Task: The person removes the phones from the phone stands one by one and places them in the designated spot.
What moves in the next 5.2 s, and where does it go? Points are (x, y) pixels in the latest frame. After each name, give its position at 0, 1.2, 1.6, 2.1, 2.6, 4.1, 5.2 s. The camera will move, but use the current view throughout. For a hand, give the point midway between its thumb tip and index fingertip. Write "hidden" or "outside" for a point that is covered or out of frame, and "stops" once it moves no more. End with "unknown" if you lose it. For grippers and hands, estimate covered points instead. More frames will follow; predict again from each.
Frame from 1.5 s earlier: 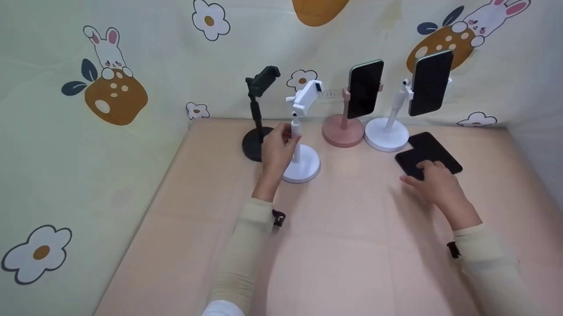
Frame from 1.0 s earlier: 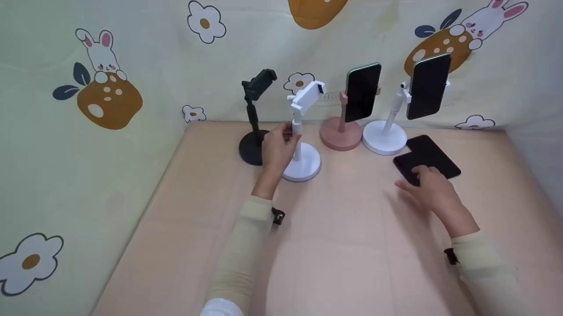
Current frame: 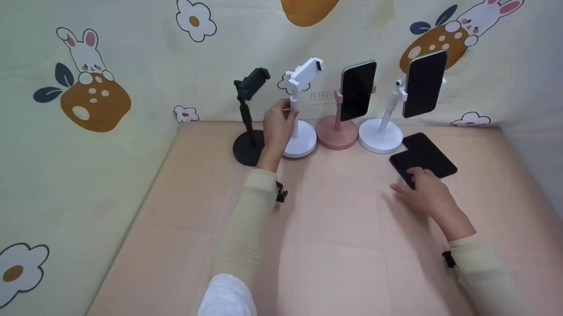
pink phone stand: (339, 113) (339, 113) (339, 113) (339, 113) (338, 113) (338, 137) (310, 159)
green-edged smartphone: (357, 90) (357, 90) (357, 90) (357, 90) (358, 91) (363, 111) (334, 138)
left hand: (292, 108) (289, 111) (293, 120) (322, 112) (338, 104) (339, 120) (308, 145)
right hand: (396, 180) (381, 174) (371, 174) (375, 175) (384, 177) (392, 181) (384, 184)

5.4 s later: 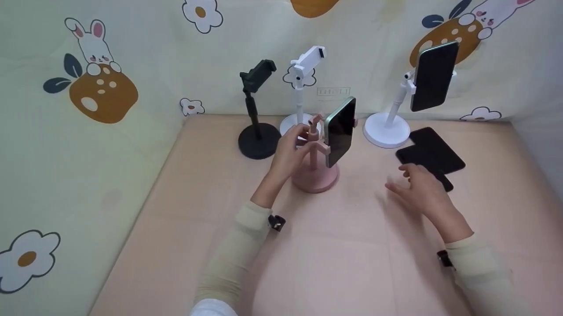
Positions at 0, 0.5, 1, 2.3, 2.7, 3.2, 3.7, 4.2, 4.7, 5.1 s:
left hand: (313, 139) (315, 140) (310, 140) (303, 141) (310, 143) (313, 146) (313, 146) (319, 148) stops
right hand: (390, 179) (387, 180) (384, 179) (373, 178) (372, 179) (370, 178) (368, 172) (369, 164) (373, 156) (375, 154)

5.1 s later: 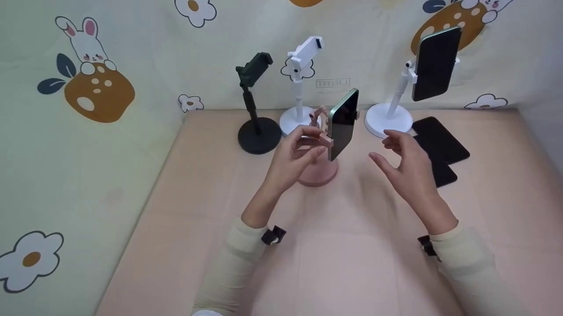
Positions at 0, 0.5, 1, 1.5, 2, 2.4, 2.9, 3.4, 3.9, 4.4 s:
right hand: (375, 146) (374, 144) (370, 143) (365, 141) (357, 141) (352, 142) (346, 144) (344, 143) (338, 141) (333, 136)

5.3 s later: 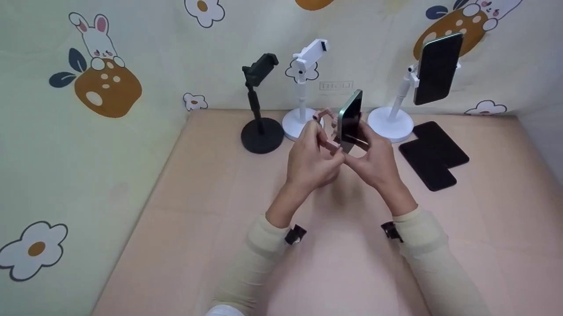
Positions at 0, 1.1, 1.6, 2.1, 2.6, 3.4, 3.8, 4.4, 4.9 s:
green-edged smartphone: (350, 123) (350, 126) (350, 131) (352, 134) (363, 134) (391, 140) (414, 142) (441, 151) (458, 156)
left hand: (329, 147) (326, 141) (325, 139) (323, 142) (316, 133) stops
right hand: (337, 136) (340, 141) (338, 146) (341, 148) (352, 148) (378, 155) (405, 157) (435, 163) (454, 169)

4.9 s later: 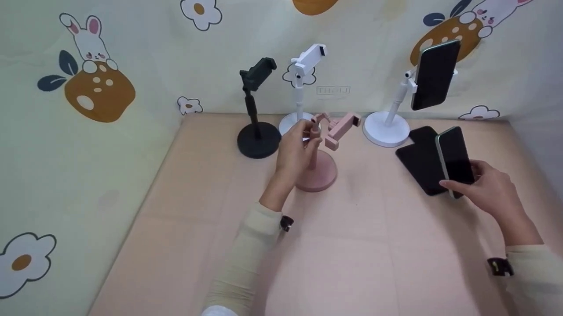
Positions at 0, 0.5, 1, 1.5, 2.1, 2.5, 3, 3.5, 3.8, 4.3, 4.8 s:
pink phone stand: (314, 150) (314, 150) (315, 150) (315, 151) (315, 150) (315, 151) (314, 150) (316, 150) (318, 146) (324, 138) (336, 132)
green-edged smartphone: (455, 161) (474, 174) (478, 187) (478, 192) (476, 193) (477, 195) stops
left hand: (315, 136) (316, 136) (316, 136) (316, 136) (315, 136) (316, 136) (316, 136) (317, 135) (319, 131) (327, 122) (338, 113)
right hand: (451, 174) (475, 192) (482, 212) (483, 215) (483, 213) (484, 204) (475, 199) stops

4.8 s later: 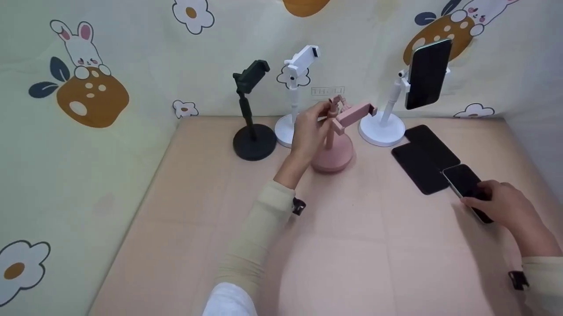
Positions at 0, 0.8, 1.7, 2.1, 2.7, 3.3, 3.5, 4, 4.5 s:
pink phone stand: (331, 133) (339, 121) (343, 110) stops
left hand: (332, 113) (341, 107) (342, 98) (338, 112) (331, 123) (328, 134) (327, 138) (326, 143) (322, 145)
right hand: (469, 195) (467, 189) (445, 174) (418, 160) (396, 147) (384, 132) (384, 126) (385, 114) (388, 109)

